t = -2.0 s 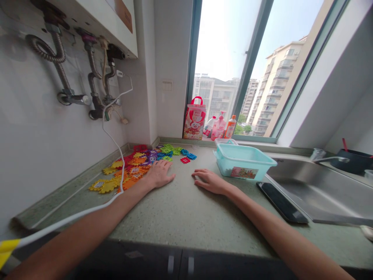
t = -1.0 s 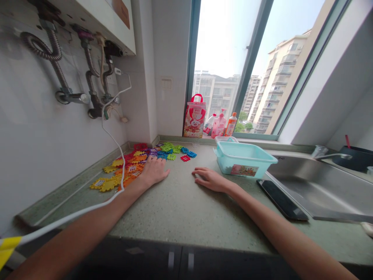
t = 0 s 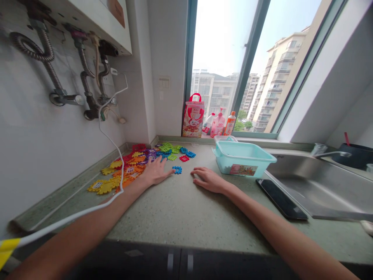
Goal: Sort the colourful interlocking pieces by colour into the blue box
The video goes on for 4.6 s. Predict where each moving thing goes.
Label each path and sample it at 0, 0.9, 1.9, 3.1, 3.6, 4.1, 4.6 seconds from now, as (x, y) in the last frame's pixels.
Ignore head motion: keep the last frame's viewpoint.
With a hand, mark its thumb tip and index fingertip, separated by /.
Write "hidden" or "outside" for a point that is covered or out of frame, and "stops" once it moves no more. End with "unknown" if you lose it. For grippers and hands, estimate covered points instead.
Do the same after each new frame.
blue interlocking piece: hidden hidden (202, 176) (194, 183) (194, 183) (195, 182) (231, 144)
left hand: (175, 171)/(168, 159) (191, 183)/(180, 172) (178, 171)/(177, 170) (176, 191)/(180, 184) (177, 191)/(184, 180) (177, 192)/(185, 178) (180, 192)/(186, 182)
right hand: (194, 181)/(190, 175) (194, 182)/(190, 171) (198, 181)/(197, 176) (193, 190)/(190, 182) (196, 190)/(190, 182) (196, 189)/(190, 181) (229, 148)/(229, 141)

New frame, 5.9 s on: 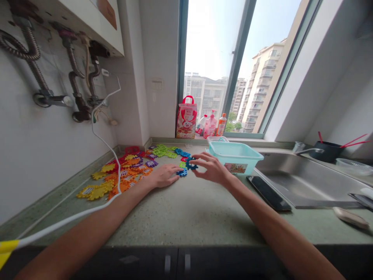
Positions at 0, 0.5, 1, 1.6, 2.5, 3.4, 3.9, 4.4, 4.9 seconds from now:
red square piece: (185, 160) (185, 160) (185, 160) (185, 160) hidden (184, 188) (177, 189) stops
green square piece: (182, 165) (182, 165) (182, 165) (182, 165) hidden (171, 195) (164, 193) stops
blue interlocking piece: (191, 163) (228, 141) hidden hidden hidden hidden hidden hidden hidden
blue interlocking piece: (182, 173) (182, 175) (182, 178) (193, 178) (233, 142) hidden hidden hidden hidden
blue interlocking piece: (185, 155) (185, 155) (185, 155) (185, 155) (189, 153) (187, 176) (193, 173) (195, 174) (196, 176)
blue interlocking piece: (179, 152) (179, 152) (179, 152) (179, 152) hidden (176, 166) (169, 167) (173, 171) (171, 169)
right hand: (195, 170)/(189, 165) (227, 144)/(228, 142) (187, 182)/(182, 174) (192, 184)/(189, 177) (231, 145)/(231, 140) (185, 181)/(186, 174) (193, 175)/(192, 170) (194, 180)/(191, 170) (194, 180)/(191, 174)

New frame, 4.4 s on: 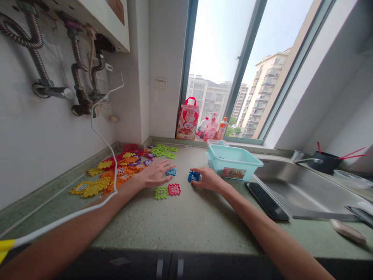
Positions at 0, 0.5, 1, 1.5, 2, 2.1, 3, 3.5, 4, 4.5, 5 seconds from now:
blue interlocking piece: (194, 177) (195, 178) (222, 150) (244, 152) hidden hidden hidden hidden hidden hidden hidden
blue interlocking piece: (171, 172) (170, 170) (167, 166) (169, 169) (179, 174) (183, 176) (188, 172) (235, 156) hidden hidden hidden
left hand: (172, 178)/(176, 167) (171, 176)/(171, 168) (167, 170)/(166, 164) (170, 173)/(169, 166) (174, 177)/(175, 166) (177, 180)/(178, 168) (173, 171)/(173, 171) (171, 175)/(170, 175) (165, 178)/(162, 183) (158, 165)/(147, 163) (160, 159)/(153, 151)
right hand: (192, 182)/(189, 172) (193, 183)/(189, 177) (219, 154)/(218, 147) (240, 152)/(243, 148) (191, 176)/(187, 166) (186, 182)/(184, 172) (191, 176)/(188, 170) (235, 151)/(241, 147) (189, 180)/(182, 178) (192, 182)/(185, 177) (190, 181)/(185, 179)

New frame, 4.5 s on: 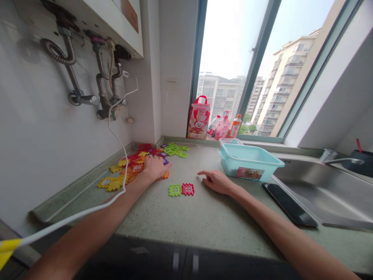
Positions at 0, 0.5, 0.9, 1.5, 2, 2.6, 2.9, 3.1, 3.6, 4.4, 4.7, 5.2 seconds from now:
purple square piece: hidden hidden hidden hidden (194, 172) (195, 173) (202, 175) (203, 170) (203, 174) (218, 156) (246, 146) hidden
purple square piece: hidden hidden hidden hidden hidden (157, 169) (162, 172) (166, 177) (171, 184) stops
orange square piece: hidden hidden hidden hidden (168, 174) (168, 174) (170, 176) (172, 179) (195, 184) stops
left hand: (171, 164)/(161, 161) (172, 158)/(165, 150) (175, 152)/(171, 145) (185, 154)/(174, 151) (170, 151)/(167, 151) (155, 157)/(156, 155) (164, 161)/(166, 162) (172, 166)/(175, 166) (182, 173)/(184, 172) (173, 174)/(178, 165) stops
right hand: (204, 180)/(197, 176) (203, 180)/(197, 177) (203, 179)/(197, 177) (202, 178)/(198, 176) (197, 180)/(194, 167) (196, 181)/(194, 174) (199, 178)/(199, 175) (200, 173)/(198, 168) (201, 178)/(197, 173) (218, 160)/(215, 153) (244, 148)/(244, 141) (221, 160)/(217, 153)

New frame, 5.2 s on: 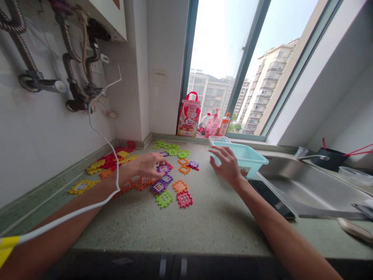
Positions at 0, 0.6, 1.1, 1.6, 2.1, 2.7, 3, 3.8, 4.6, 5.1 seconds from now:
purple square piece: (194, 164) (196, 167) (186, 176) (187, 178) (192, 176) (234, 148) hidden hidden hidden hidden
purple square piece: (159, 187) (161, 189) (171, 179) (178, 180) (178, 178) (178, 178) (176, 174) (177, 176) (179, 179) (177, 180)
purple square piece: (164, 154) (164, 154) (164, 154) (164, 154) (164, 154) (164, 154) (164, 154) (164, 155) (179, 168) (181, 168)
orange open frame piece: (184, 170) (184, 170) (184, 170) (184, 170) (184, 170) (184, 170) (184, 170) (184, 170) (192, 176) (195, 175)
left hand: (163, 174)/(167, 167) (173, 186)/(174, 175) (169, 184)/(168, 176) (178, 184)/(178, 179) (179, 182)/(180, 176) (178, 182)/(178, 177) (175, 179)/(176, 172) (171, 166)/(170, 158) (178, 173)/(183, 164) (177, 173)/(185, 165)
right hand: (211, 158)/(207, 151) (196, 169)/(194, 164) (184, 182)/(183, 176) (189, 182)/(186, 177) (192, 179)/(188, 175) (234, 145)/(235, 141) (191, 175)/(188, 170) (188, 182)/(191, 180) (185, 180)/(184, 175) (181, 186)/(180, 181)

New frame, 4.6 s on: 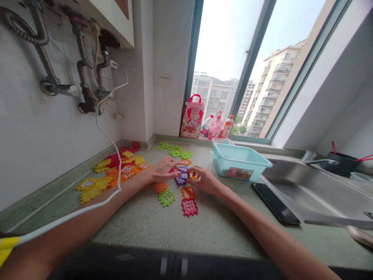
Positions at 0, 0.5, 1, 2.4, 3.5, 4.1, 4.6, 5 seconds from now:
purple square piece: (181, 179) (180, 181) (181, 182) (226, 144) hidden hidden hidden hidden
orange open frame piece: (194, 177) (198, 176) (201, 175) (202, 179) (202, 179) hidden hidden hidden
left hand: (180, 173)/(186, 165) (180, 173)/(188, 166) (178, 177)/(186, 170) (171, 171)/(171, 162) (183, 212)/(198, 203) (183, 188)/(185, 156) (172, 162)/(156, 167) (116, 191)/(113, 195)
right hand: (188, 180)/(186, 175) (183, 186)/(182, 182) (195, 179)/(194, 175) (226, 150)/(227, 145) (177, 244)/(162, 196) (185, 198)/(187, 160) (193, 182)/(198, 180) (199, 180)/(201, 189)

